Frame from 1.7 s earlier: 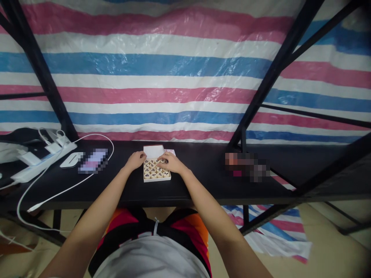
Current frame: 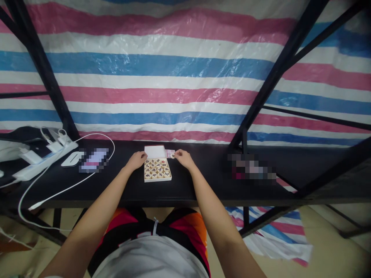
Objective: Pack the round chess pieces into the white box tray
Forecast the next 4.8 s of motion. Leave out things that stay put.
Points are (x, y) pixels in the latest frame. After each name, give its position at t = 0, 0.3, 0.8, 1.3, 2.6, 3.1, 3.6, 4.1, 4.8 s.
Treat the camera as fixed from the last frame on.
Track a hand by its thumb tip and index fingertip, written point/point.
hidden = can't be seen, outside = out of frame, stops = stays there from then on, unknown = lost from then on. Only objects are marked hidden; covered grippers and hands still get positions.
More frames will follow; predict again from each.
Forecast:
round cream chess piece: (173, 156) (169, 161) (170, 164) hidden hidden hidden hidden hidden (169, 160)
round cream chess piece: hidden hidden hidden hidden hidden hidden (164, 160) (164, 160) (172, 163)
right hand: (174, 155)/(173, 155) (172, 159)/(171, 161) (170, 165)/(170, 162) (168, 165)/(166, 162) (167, 160)/(168, 160) (166, 160)/(167, 159) (162, 163)/(163, 161) (163, 163)/(163, 161) (172, 162)/(173, 160)

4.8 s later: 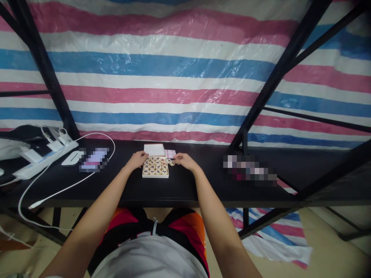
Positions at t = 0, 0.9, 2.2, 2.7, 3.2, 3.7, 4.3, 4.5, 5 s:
round cream chess piece: (165, 171) (165, 171) (164, 171) (173, 174) stops
round cream chess piece: hidden hidden hidden hidden (157, 170) (176, 161) (174, 161) (174, 161) hidden
right hand: (173, 162)/(174, 160) (164, 167)/(164, 165) (164, 171)/(164, 169) (173, 171)/(175, 173) (156, 172)/(157, 171) (177, 161)/(177, 162) (177, 171)/(172, 158) (176, 173)/(170, 159) (170, 166)/(167, 162)

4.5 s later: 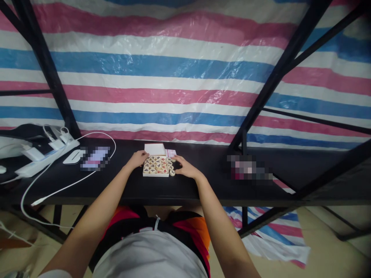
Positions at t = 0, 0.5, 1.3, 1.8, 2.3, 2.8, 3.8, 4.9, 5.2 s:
round cream chess piece: hidden (169, 161) (177, 162) stops
round cream chess piece: hidden hidden hidden hidden hidden (158, 165) (181, 167) (175, 167) (175, 168)
right hand: (176, 172)/(170, 158) (170, 165)/(167, 161) (178, 163)/(179, 163) (177, 163)/(173, 159) (176, 164)/(172, 161) (161, 165)/(158, 163) (181, 169)/(182, 170) (179, 171)/(175, 167) (177, 172)/(176, 167)

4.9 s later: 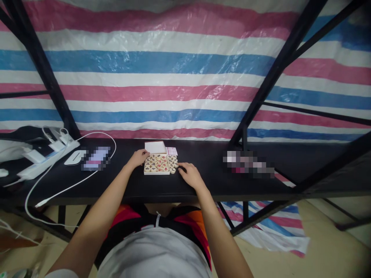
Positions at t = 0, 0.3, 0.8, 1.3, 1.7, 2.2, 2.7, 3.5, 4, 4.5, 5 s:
round cream chess piece: hidden hidden hidden hidden (157, 169) (176, 166) (178, 170) stops
round cream chess piece: hidden hidden hidden hidden hidden hidden hidden (158, 157) (170, 153) (180, 156) (178, 158)
right hand: (180, 169)/(176, 165) (179, 170)/(177, 165) (177, 171)/(177, 165) (171, 167)/(168, 166) (155, 173)/(154, 170) (174, 166)/(174, 164) (180, 172)/(179, 167) (159, 159)/(155, 156) (168, 154)/(165, 152) (182, 158)/(179, 154) (182, 158)/(177, 156)

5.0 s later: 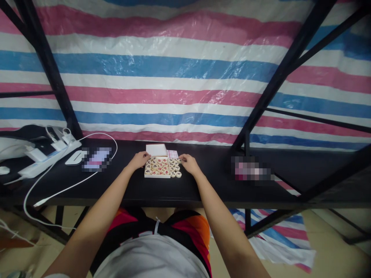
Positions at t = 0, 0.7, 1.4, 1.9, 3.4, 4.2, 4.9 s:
round cream chess piece: hidden hidden (156, 168) (161, 162) (181, 164) stops
round cream chess piece: hidden hidden hidden hidden hidden (162, 159) (185, 172)
right hand: (183, 162)/(178, 159) (159, 170)/(157, 170) (156, 175)/(153, 173) (163, 166)/(160, 165) (181, 163)/(180, 158) (164, 163)/(162, 158) (189, 174)/(184, 172)

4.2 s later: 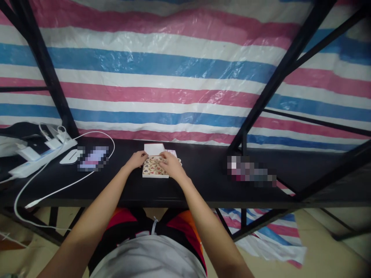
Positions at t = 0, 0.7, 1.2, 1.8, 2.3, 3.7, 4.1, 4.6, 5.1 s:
round cream chess piece: (161, 159) (184, 172) stops
round cream chess piece: hidden hidden hidden hidden hidden (156, 167) (188, 174) (186, 174) (185, 175)
right hand: (163, 163)/(161, 158) (187, 174)/(183, 171) (186, 175)/(182, 169) (181, 178)/(181, 170) (180, 174)/(181, 168) (158, 169)/(154, 170) (189, 171)/(189, 170) (188, 175)/(186, 172) (185, 175)/(184, 174)

